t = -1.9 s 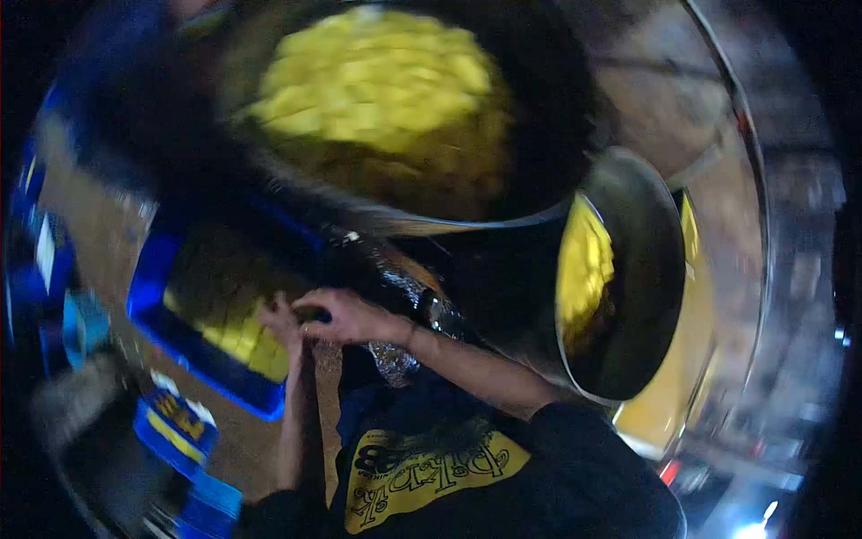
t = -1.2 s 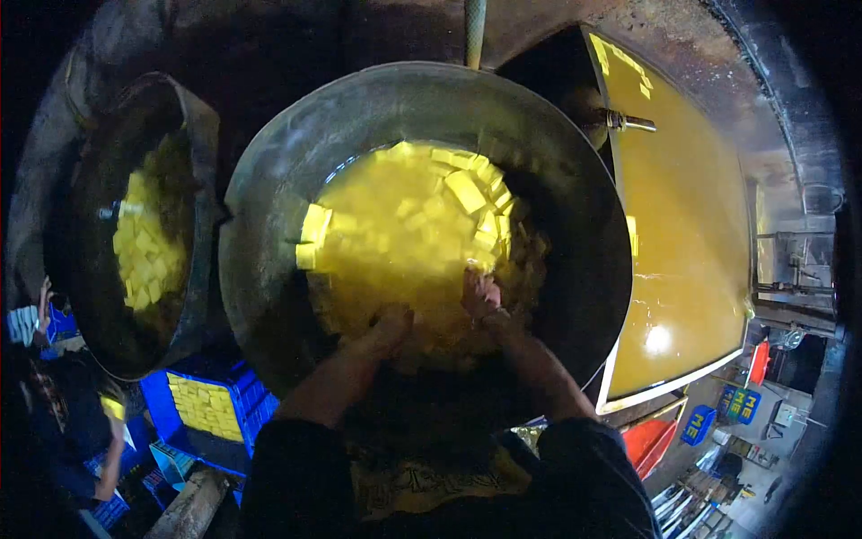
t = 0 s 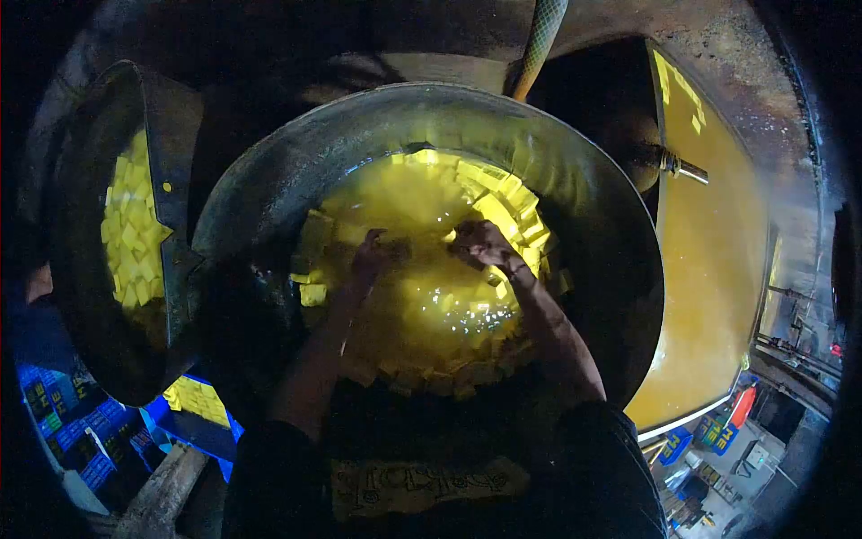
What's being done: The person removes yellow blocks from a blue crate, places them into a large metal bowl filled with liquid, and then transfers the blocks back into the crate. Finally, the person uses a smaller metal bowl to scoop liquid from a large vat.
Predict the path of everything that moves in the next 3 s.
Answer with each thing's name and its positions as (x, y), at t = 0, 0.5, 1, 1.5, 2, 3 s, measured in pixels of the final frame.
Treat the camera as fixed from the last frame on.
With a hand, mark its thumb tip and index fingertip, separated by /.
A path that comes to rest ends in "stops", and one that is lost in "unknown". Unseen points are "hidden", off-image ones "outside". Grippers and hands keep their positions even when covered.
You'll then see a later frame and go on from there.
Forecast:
stack of yellow tofu blocks: (388, 252) (423, 258) (420, 235) (339, 209) (156, 429) (200, 453)
left hand: (385, 240)/(389, 234) (410, 232)/(420, 227) (393, 213)/(418, 203) (287, 197)/(314, 168) (169, 413)/(148, 410) (191, 460)/(189, 437)
right hand: (457, 240)/(454, 233) (442, 256)/(436, 240) (485, 247)/(492, 232) (464, 278)/(470, 278) (434, 319)/(429, 317) (200, 457)/(184, 430)

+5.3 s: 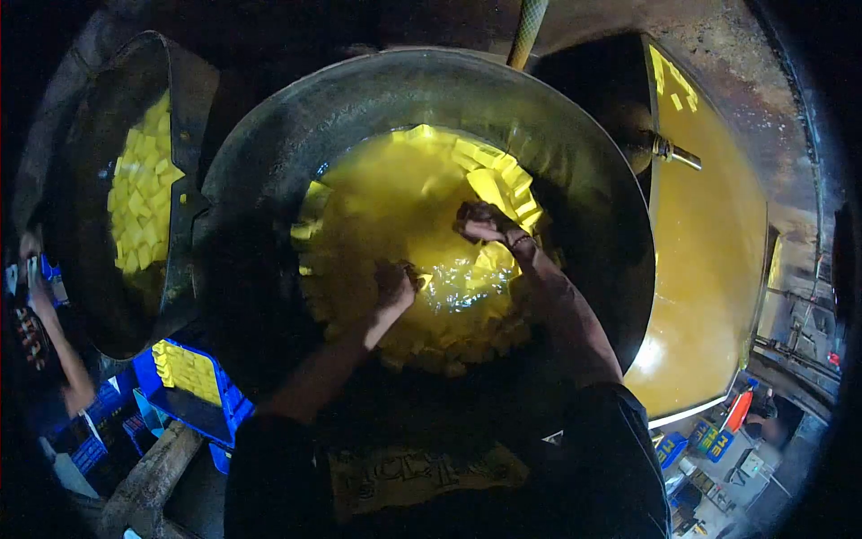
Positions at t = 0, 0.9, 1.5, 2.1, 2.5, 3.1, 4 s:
stack of yellow tofu blocks: (408, 279) (418, 220) (405, 195) (267, 194) (142, 368) (169, 406) (196, 381)
left hand: (419, 276)/(412, 267) (412, 209)/(417, 197) (374, 175)/(403, 163) (222, 191)/(254, 154) (139, 359)/(120, 341) (159, 414)/(156, 393) (167, 381)/(168, 370)
right hand: (469, 203)/(459, 205) (447, 228)/(439, 202) (475, 236)/(473, 219) (400, 262)/(415, 254) (366, 283)/(380, 287) (184, 467)/(167, 452) (179, 379)/(184, 369)

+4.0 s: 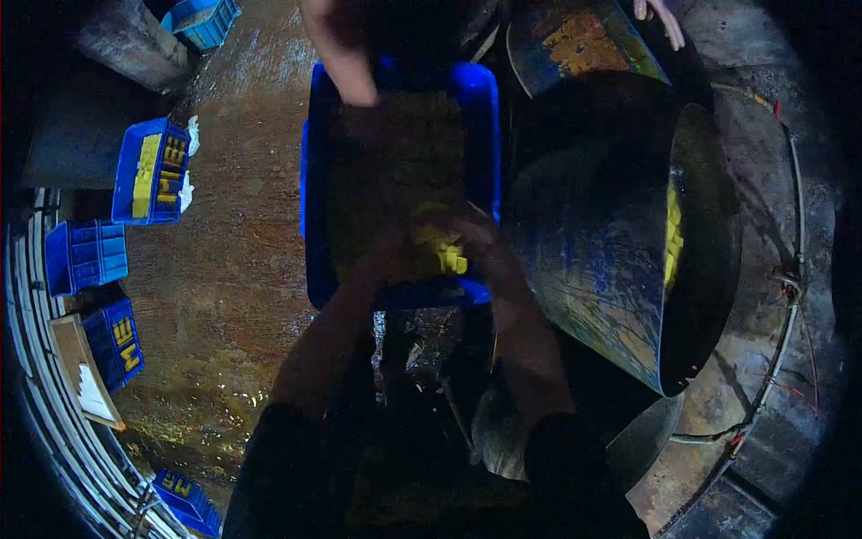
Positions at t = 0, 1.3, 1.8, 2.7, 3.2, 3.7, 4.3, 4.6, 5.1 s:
stack of yellow tofu blocks: hidden hidden hidden (584, 403) (594, 421) (624, 408) (683, 421) (678, 444) (590, 377)
left hand: (407, 158)/(420, 158) (519, 427)/(523, 420) (533, 427)/(530, 420) (593, 406)/(590, 405) (601, 404)/(600, 409) (636, 400)/(639, 409) (694, 432)/(692, 421) (691, 446)/(693, 428) (598, 379)/(608, 370)
right hand: (440, 211)/(433, 202) (525, 449)/(526, 444) (522, 435)/(522, 430) (582, 414)/(579, 408) (611, 437)/(613, 427) (539, 439)/(545, 437) (564, 391)/(569, 390) (572, 406)/(567, 403) (630, 471)/(641, 457)

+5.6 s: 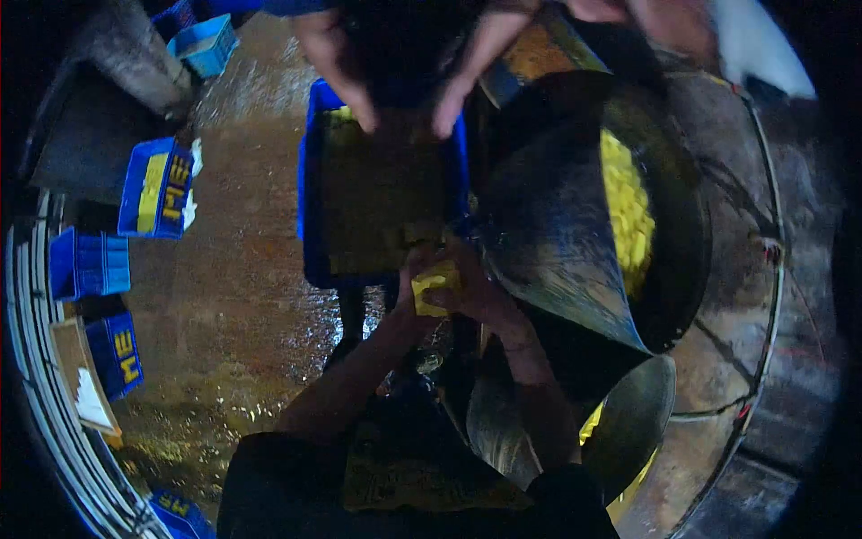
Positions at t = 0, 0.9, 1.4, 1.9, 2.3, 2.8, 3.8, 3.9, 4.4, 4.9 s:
stack of yellow tofu blocks: (434, 286) (368, 254) hidden hidden hidden hidden hidden hidden hidden hidden
stack of yellow tofu blocks: hidden hidden hidden hidden hidden (564, 396) (596, 397) (594, 391) (657, 378) (682, 383)
left hand: (412, 247)/(447, 254) (355, 260)/(341, 241) (638, 334)/(648, 308) (531, 423)/(529, 423) (511, 413)/(508, 409) (565, 383)/(567, 389) (595, 380)/(599, 384) (602, 378)/(606, 383) (664, 362)/(666, 369) (677, 390)/(690, 379)
right hand: (434, 279)/(442, 247) (389, 226)/(391, 215) (648, 457)/(648, 435) (524, 433)/(536, 423) (558, 426)/(555, 424) (578, 357)/(584, 358) (601, 397)/(607, 391) (597, 390)/(603, 382) (598, 340)/(599, 334) (587, 344)/(591, 339)

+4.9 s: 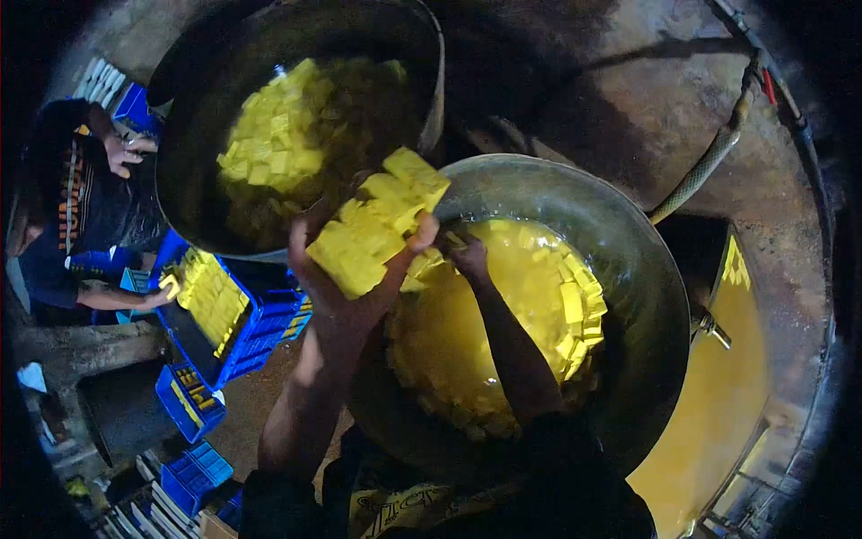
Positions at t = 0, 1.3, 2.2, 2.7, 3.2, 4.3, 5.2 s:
large round metal pot: (519, 321) (519, 321) (519, 321) (519, 321) (532, 339) (516, 347) (504, 320)
stack of yellow tofu blocks: (379, 222) (179, 323) (237, 308) hidden hidden hidden hidden
left hand: (420, 229)/(381, 199) (169, 305)/(177, 293) (232, 296)/(241, 294) (249, 326)/(236, 290) (417, 323)/(406, 285) (372, 318)/(367, 272) (457, 323)/(469, 311)
right hand: (447, 238)/(455, 226) (168, 327)/(173, 294) (229, 306)/(234, 295) (430, 386)/(454, 361) (652, 431)/(662, 428) (620, 451)/(631, 449) (506, 343)/(519, 340)

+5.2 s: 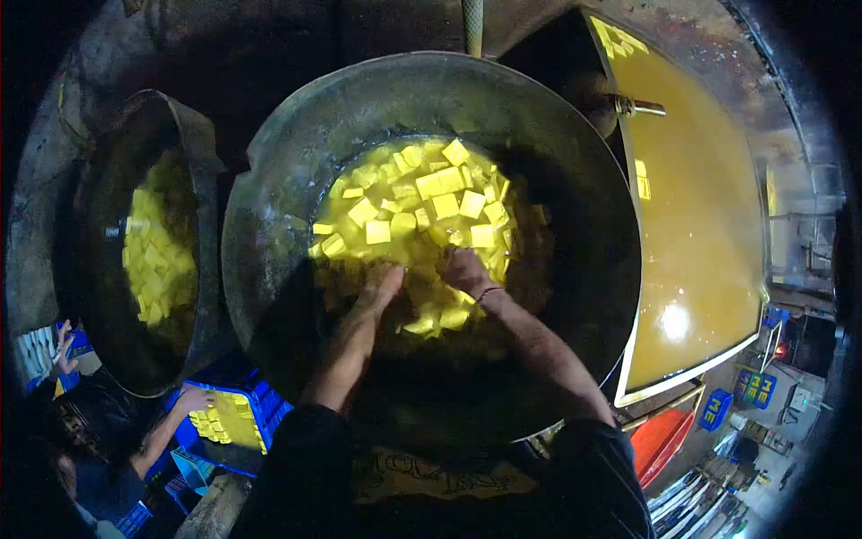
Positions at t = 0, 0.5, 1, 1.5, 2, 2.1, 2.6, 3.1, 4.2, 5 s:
stack of yellow tofu blocks: hidden hidden (388, 254) (379, 222) (408, 211) (408, 213) (359, 188) (320, 166) (198, 428) (230, 450)
left hand: (392, 280)/(395, 262) (384, 267)/(388, 260) (391, 243)/(394, 243) (373, 209)/(381, 197) (386, 197)/(401, 188) (389, 196)/(404, 185) (357, 178)/(362, 169) (292, 159)/(315, 143) (189, 447)/(187, 420) (245, 441)/(243, 439)
right hand: (437, 266)/(448, 253) (422, 274)/(429, 266) (448, 174)/(458, 174) (456, 180)/(446, 181) (429, 216)/(413, 196) (426, 212)/(411, 187) (414, 175)/(422, 157) (365, 205)/(376, 190) (204, 469)/(187, 456) (206, 456)/(209, 459)

